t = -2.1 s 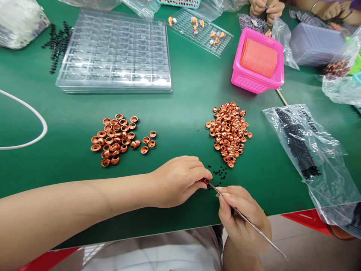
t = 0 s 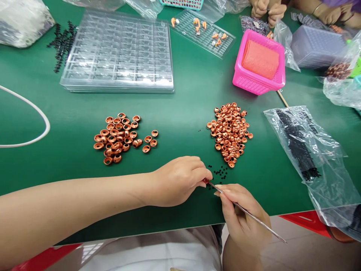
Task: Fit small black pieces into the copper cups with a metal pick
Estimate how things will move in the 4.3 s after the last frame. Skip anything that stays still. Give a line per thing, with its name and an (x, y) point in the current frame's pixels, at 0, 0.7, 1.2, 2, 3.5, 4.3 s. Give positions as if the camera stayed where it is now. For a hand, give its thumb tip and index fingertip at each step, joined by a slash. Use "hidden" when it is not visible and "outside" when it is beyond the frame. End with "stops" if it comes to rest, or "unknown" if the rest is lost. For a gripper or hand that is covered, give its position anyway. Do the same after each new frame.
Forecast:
metal pick (tweezers): (247, 213) (248, 219) (248, 218) (249, 216) (249, 217) (253, 218)
left hand: (207, 180)/(209, 183) (205, 184)/(210, 189) (202, 181)/(207, 187) (210, 182)/(215, 181) (208, 180)/(213, 184) (210, 183)/(216, 185)

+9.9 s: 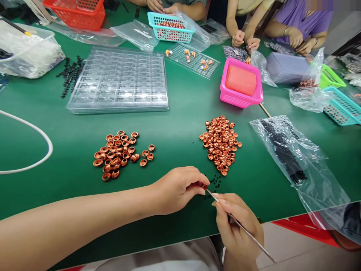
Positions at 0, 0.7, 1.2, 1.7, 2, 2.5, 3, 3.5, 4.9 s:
metal pick (tweezers): (240, 225) (248, 223) (266, 235) (219, 238) (218, 237) (219, 238) (220, 240) (219, 243) (220, 229)
small copper cup: (204, 187) (205, 187) (206, 189) (204, 205) (204, 207) (205, 208) (205, 209) (204, 208) (204, 200)
left hand: (204, 189)/(209, 189) (205, 191)/(210, 188) (205, 194)/(211, 191) (206, 209)/(214, 211) (204, 210)/(212, 214) (202, 209)/(210, 216) (202, 211)/(210, 219) (200, 210)/(208, 220) (204, 204)/(210, 204)
right hand: (219, 208)/(219, 204) (227, 209)/(230, 206) (253, 218)/(243, 207) (212, 213)/(205, 209) (213, 218)/(204, 211) (212, 223)/(202, 214) (213, 224)/(203, 217) (211, 222)/(205, 227) (211, 209)/(206, 207)

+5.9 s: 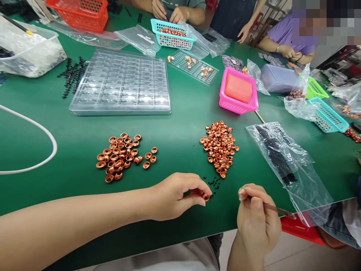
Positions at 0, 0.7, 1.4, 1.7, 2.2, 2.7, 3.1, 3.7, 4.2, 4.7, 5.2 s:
metal pick (tweezers): (267, 205) (259, 214) (244, 217) (241, 217) (240, 218) (241, 219) (239, 225) (235, 226) (234, 226) (240, 223) (248, 208)
small copper cup: (206, 196) (201, 186) (203, 188) (203, 189) (202, 191) (203, 193) (203, 191) (203, 191) (204, 190) (204, 190) (204, 187)
left hand: (205, 200)/(209, 202) (201, 187)/(207, 187) (202, 192)/(209, 192) (202, 192)/(211, 192) (202, 194)/(211, 193) (203, 194)/(212, 193) (203, 194)/(210, 192) (204, 194)/(208, 192) (204, 192)/(209, 191) stops
right hand: (255, 199)/(246, 194) (234, 204)/(233, 197) (218, 206)/(220, 203) (215, 205)/(217, 201) (214, 206)/(215, 203) (213, 206)/(215, 203) (214, 207)/(216, 203) (212, 209)/(213, 205) (211, 209)/(213, 204) (215, 207)/(219, 204) (230, 200)/(231, 195)

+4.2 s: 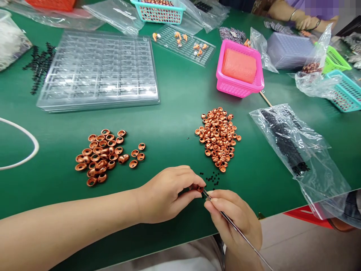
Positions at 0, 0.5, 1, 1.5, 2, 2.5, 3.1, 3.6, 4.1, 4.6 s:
metal pick (tweezers): (236, 228) (243, 226) (253, 209) (244, 220) (243, 221) (245, 221) (244, 222) (236, 225) (237, 224) (239, 224)
right hand: (210, 208)/(211, 204) (214, 207)/(218, 205) (230, 199)/(231, 194) (218, 202)/(217, 200) (216, 203)/(215, 201) (217, 203)/(216, 200) (216, 203)/(215, 200) stops

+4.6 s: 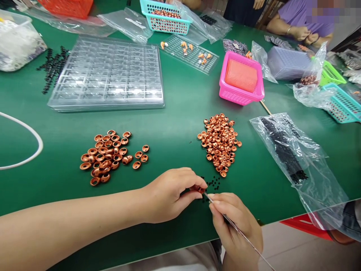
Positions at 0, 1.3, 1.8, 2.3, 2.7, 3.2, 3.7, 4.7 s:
metal pick (tweezers): (238, 230) (246, 231) (248, 233) (263, 242) (227, 256) (221, 254) (220, 254) (221, 248)
small copper cup: (201, 190) (203, 194) (204, 194) (204, 195) (204, 204) (203, 211) (202, 214) (200, 209)
left hand: (201, 192)/(208, 192) (201, 196)/(208, 197) (202, 197)/(208, 196) (204, 199)/(209, 197) (202, 209)/(209, 206) (201, 216)/(209, 220) (199, 215)/(208, 222) (197, 211)/(204, 219)
right hand: (215, 210)/(214, 205) (217, 210)/(216, 208) (219, 211)/(219, 210) (244, 221)/(232, 211) (213, 217)/(205, 213) (215, 232)/(202, 217) (215, 232)/(199, 218) (205, 222)/(197, 217)

